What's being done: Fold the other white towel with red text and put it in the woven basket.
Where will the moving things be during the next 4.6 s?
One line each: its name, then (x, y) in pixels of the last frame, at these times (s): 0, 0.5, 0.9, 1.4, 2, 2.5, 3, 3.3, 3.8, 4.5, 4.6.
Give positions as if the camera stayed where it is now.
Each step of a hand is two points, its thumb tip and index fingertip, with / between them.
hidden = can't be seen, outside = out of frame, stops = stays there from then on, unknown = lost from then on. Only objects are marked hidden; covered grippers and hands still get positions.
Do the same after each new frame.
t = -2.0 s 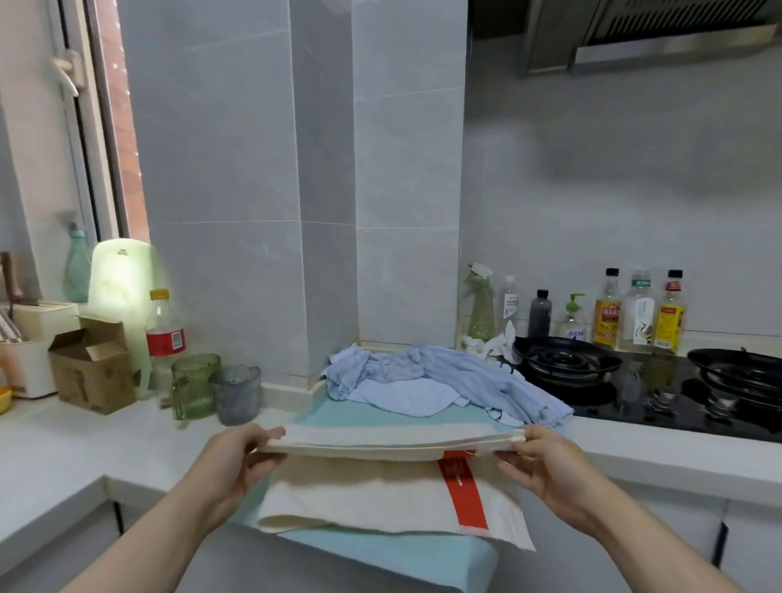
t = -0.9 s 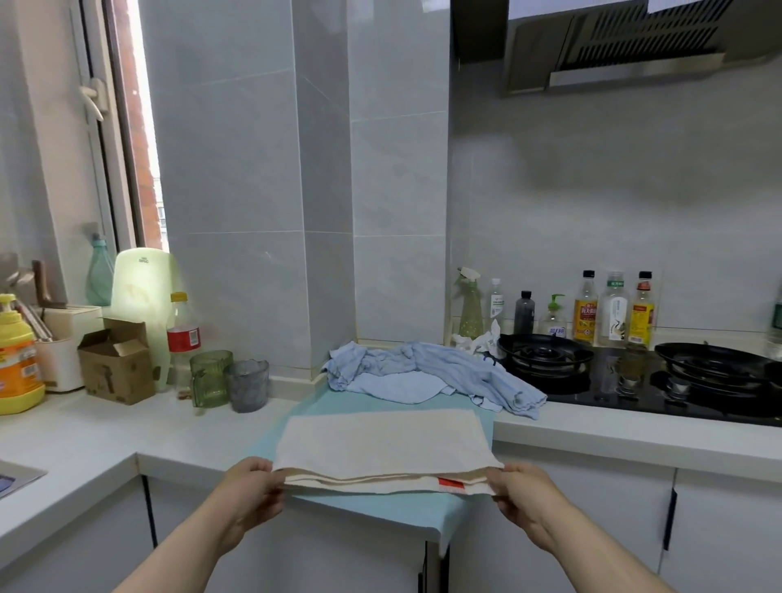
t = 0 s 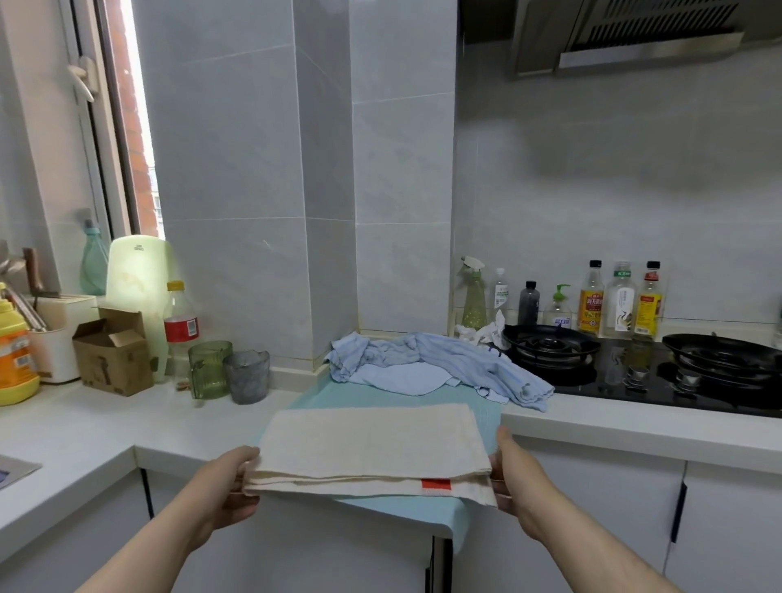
white towel with red text: (371, 450) (372, 450) (373, 454) (376, 454) (371, 445) (403, 439) (417, 430) (384, 441) (372, 438) (358, 425) (352, 426)
left hand: (259, 459)/(258, 476) (256, 461)/(251, 460) (259, 471)/(260, 472) (282, 424)/(278, 427) (283, 417)/(277, 397) (416, 451)/(403, 403) (416, 415)/(407, 401) (353, 375)/(376, 396) (376, 404)/(372, 413) (355, 398)/(364, 397) (347, 396)/(356, 394)
right hand: (496, 433)/(477, 464) (484, 466)/(474, 457) (477, 467)/(472, 466) (460, 437)/(461, 415) (456, 436)/(442, 411) (471, 433)/(464, 401) (464, 390)/(464, 358) (402, 383)/(399, 349) (400, 424)/(393, 428) (381, 446)/(385, 400) (392, 443)/(386, 399)

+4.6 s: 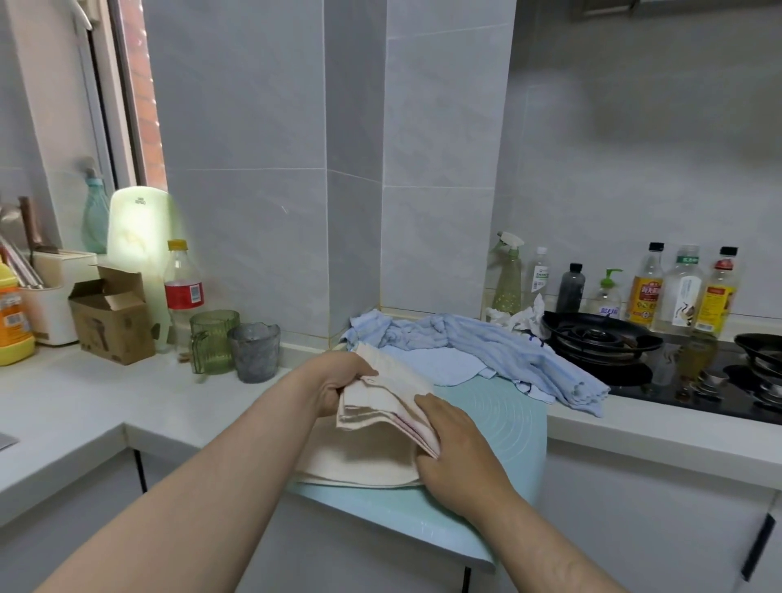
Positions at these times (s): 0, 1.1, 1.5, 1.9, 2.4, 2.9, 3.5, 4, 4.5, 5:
white towel with red text: (373, 422) (377, 431) (372, 430) (371, 430) (364, 425) (402, 414) (409, 415) (405, 419) (407, 423) (407, 437)
left hand: (368, 385)/(378, 383) (372, 434)/(375, 402) (366, 438)/(356, 395) (372, 443)/(358, 396) (326, 405)/(302, 376) (357, 405)/(349, 407) (373, 403)/(374, 401) (367, 421)/(377, 395) (372, 423)/(375, 398) (385, 409)/(367, 413)
right hand: (422, 447)/(415, 393) (398, 442)/(395, 407) (393, 456)/(395, 412) (401, 400)/(409, 399) (401, 416)/(397, 406) (449, 407)/(441, 395) (455, 415)/(442, 388) (446, 412)/(439, 394) (447, 418)/(440, 397) (438, 398)/(456, 415)

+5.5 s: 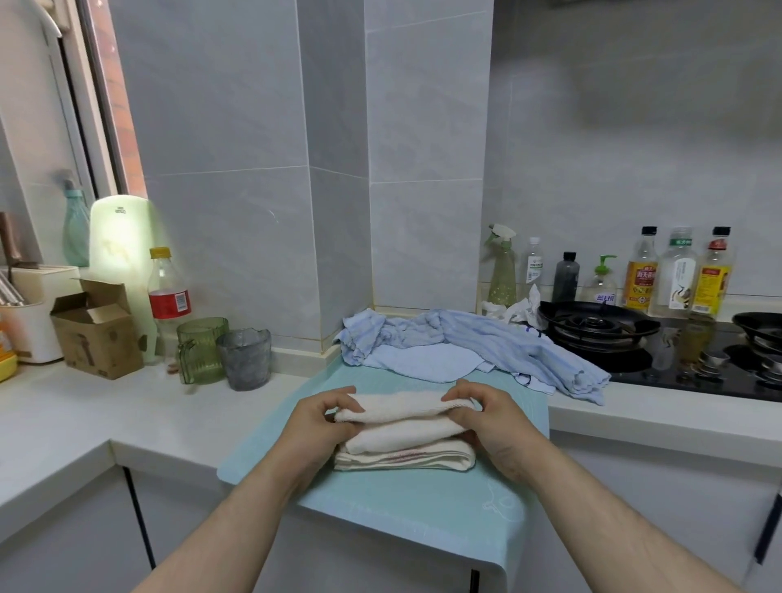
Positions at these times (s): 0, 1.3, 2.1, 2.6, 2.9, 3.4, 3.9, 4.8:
white towel with red text: (403, 432) (407, 402) (404, 410) (400, 409) stops
left hand: (355, 432)/(363, 420) (371, 414)/(361, 379) (367, 416)/(368, 387) (360, 416)/(362, 386) (360, 415)/(359, 386) (358, 414)/(357, 381) (354, 415)/(355, 381) (353, 410)/(353, 388)
right hand: (447, 415)/(441, 402) (443, 415)/(447, 385) stops

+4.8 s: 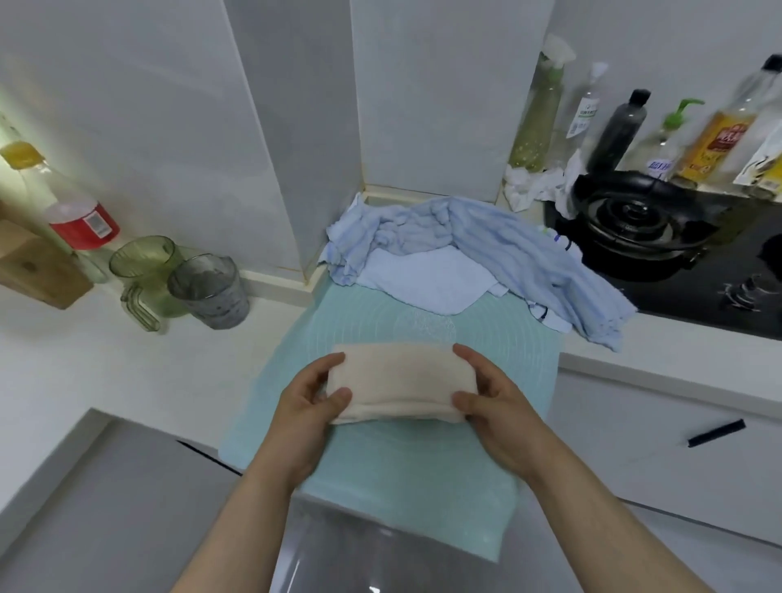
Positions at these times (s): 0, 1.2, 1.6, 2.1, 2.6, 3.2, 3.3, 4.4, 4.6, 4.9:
white towel with red text: (401, 383) outside outside outside outside outside outside outside outside outside
left hand: (351, 395)/(348, 360) (762, 276)/(766, 210) outside outside outside outside outside outside outside outside
right hand: (450, 401)/(451, 352) outside outside outside outside outside outside outside outside outside

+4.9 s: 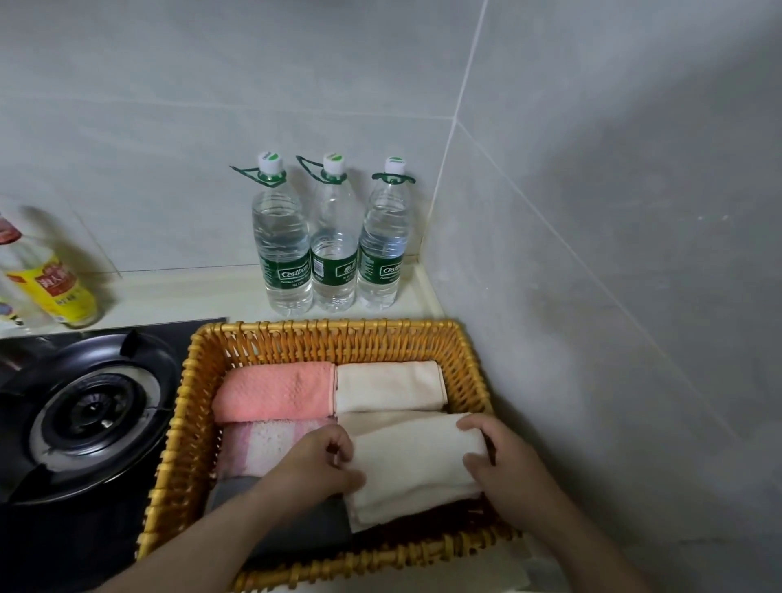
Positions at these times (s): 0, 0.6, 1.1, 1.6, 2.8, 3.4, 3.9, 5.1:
white towel with red text: (413, 468) (404, 501) (396, 503) (396, 505) (400, 503) (408, 503) (387, 503) (382, 503)
left hand: (360, 483)/(346, 463) (369, 496)/(365, 481) (359, 506)/(371, 460) (363, 502)/(367, 479) (388, 531)/(395, 436) (364, 527)/(392, 496) (383, 529)/(373, 417) (366, 517)/(354, 415)
right hand: (466, 452)/(451, 423) (451, 491)/(442, 480) (453, 502)/(430, 470) (451, 507)/(437, 478) (415, 514)/(403, 424) (445, 466)/(445, 472) (389, 497)/(383, 419) (389, 520)/(377, 433)

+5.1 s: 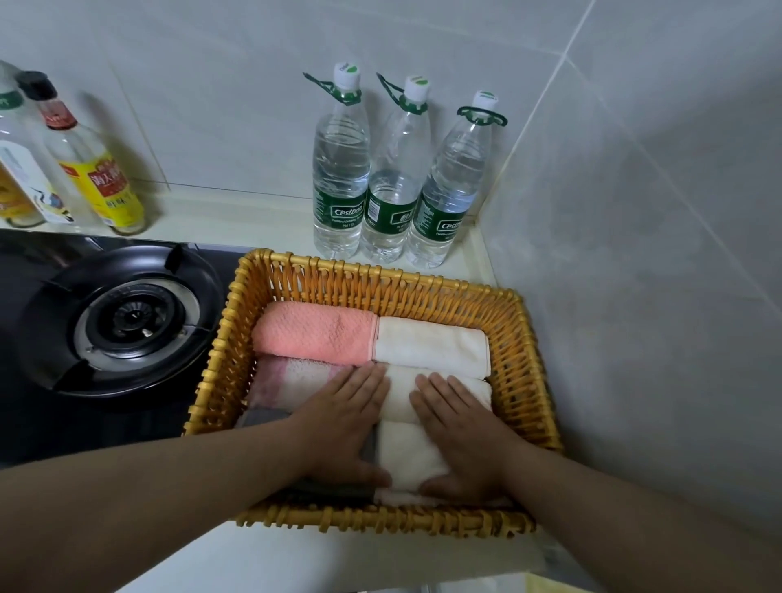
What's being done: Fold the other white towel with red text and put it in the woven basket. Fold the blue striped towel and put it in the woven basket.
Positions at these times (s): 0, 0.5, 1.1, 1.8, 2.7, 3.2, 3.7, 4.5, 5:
white towel with red text: (415, 463) (409, 462) (432, 464) (432, 464) hidden hidden hidden hidden hidden
left hand: (396, 474)/(395, 371) (371, 482)/(374, 375) (333, 369)/(320, 334) outside unknown
right hand: (417, 481)/(413, 392) (408, 491)/(399, 404) (443, 341)/(437, 328) (224, 470)/(201, 443) unknown

